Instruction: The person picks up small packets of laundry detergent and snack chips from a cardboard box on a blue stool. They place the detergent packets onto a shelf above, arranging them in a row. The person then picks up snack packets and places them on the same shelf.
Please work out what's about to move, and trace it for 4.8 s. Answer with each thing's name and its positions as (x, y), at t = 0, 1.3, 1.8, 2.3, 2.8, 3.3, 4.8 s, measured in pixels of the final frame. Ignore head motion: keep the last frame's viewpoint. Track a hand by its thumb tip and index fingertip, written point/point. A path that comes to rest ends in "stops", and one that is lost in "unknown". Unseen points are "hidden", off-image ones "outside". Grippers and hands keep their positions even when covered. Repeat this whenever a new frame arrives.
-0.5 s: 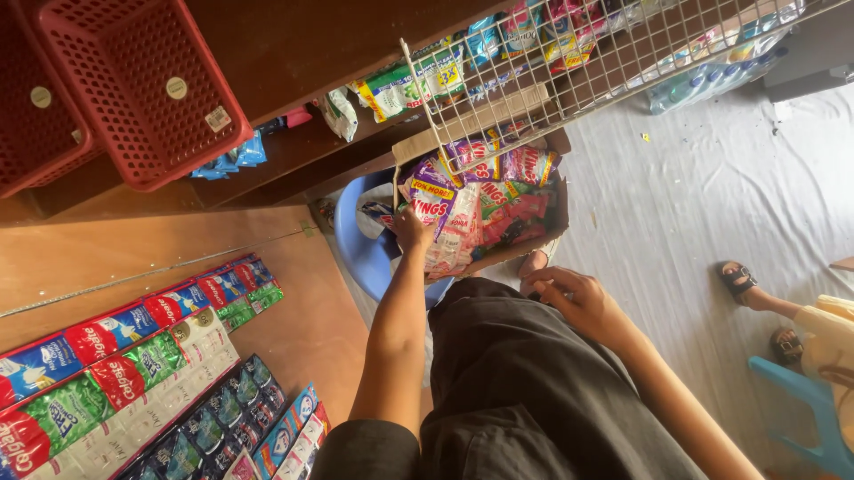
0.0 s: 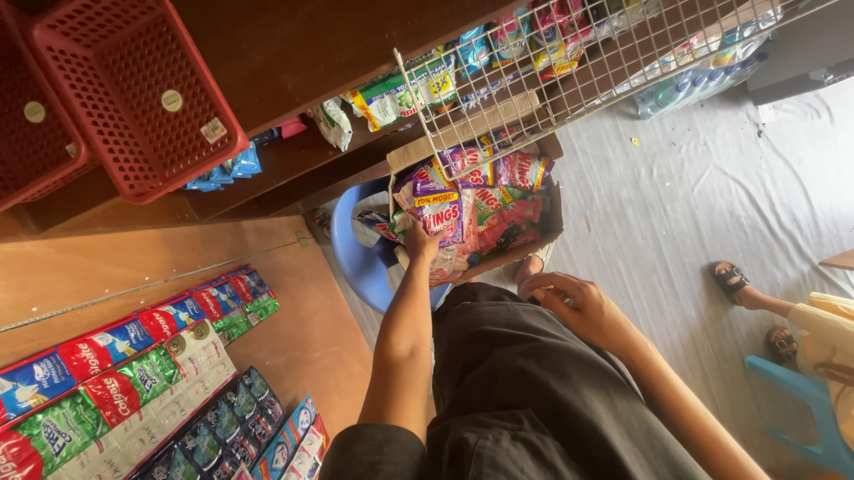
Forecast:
strip of purple Wings detergent sachets: (443, 203) (495, 326) (527, 352) (523, 368) (479, 272) (484, 283) (382, 270)
left hand: (447, 231)/(427, 224) (499, 397)/(502, 320) (530, 450)/(548, 363) outside/(552, 369) (468, 282)/(474, 262) (462, 283)/(455, 249) (333, 266)/(335, 239)
right hand: (538, 292)/(527, 291) (493, 282)/(486, 245) (529, 272)/(541, 222) (542, 283)/(553, 219) (511, 258)/(500, 238) (509, 287)/(504, 253) (473, 313)/(471, 293)

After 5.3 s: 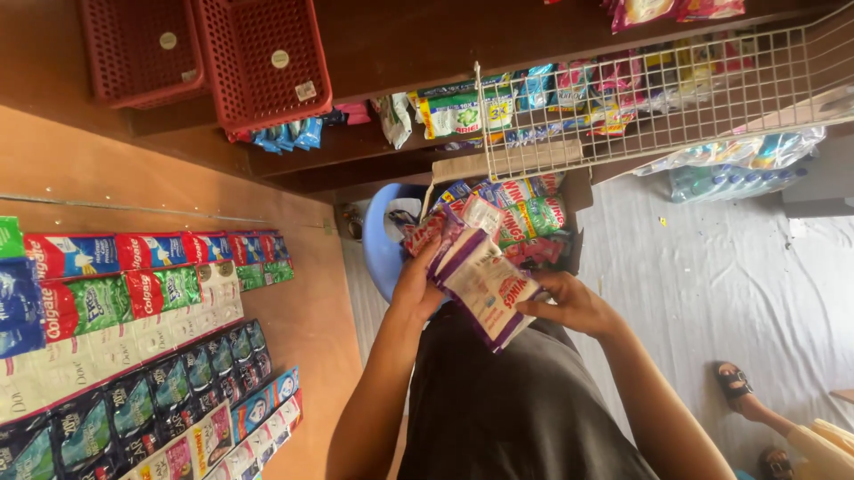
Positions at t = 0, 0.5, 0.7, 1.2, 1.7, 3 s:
strip of purple Wings detergent sachets: (478, 277) (478, 270) (496, 283) (506, 256) (530, 259) (548, 269)
left hand: (433, 240)/(442, 232) (448, 242)/(434, 220) (471, 265)/(470, 265) (446, 239)/(473, 228) (523, 258)/(505, 223) (503, 262)/(516, 244)
right hand: (520, 307)/(512, 297) (535, 295)/(514, 286) (548, 293)/(541, 269) (534, 299)/(533, 282) (539, 266)/(545, 231) (539, 265)/(554, 240)

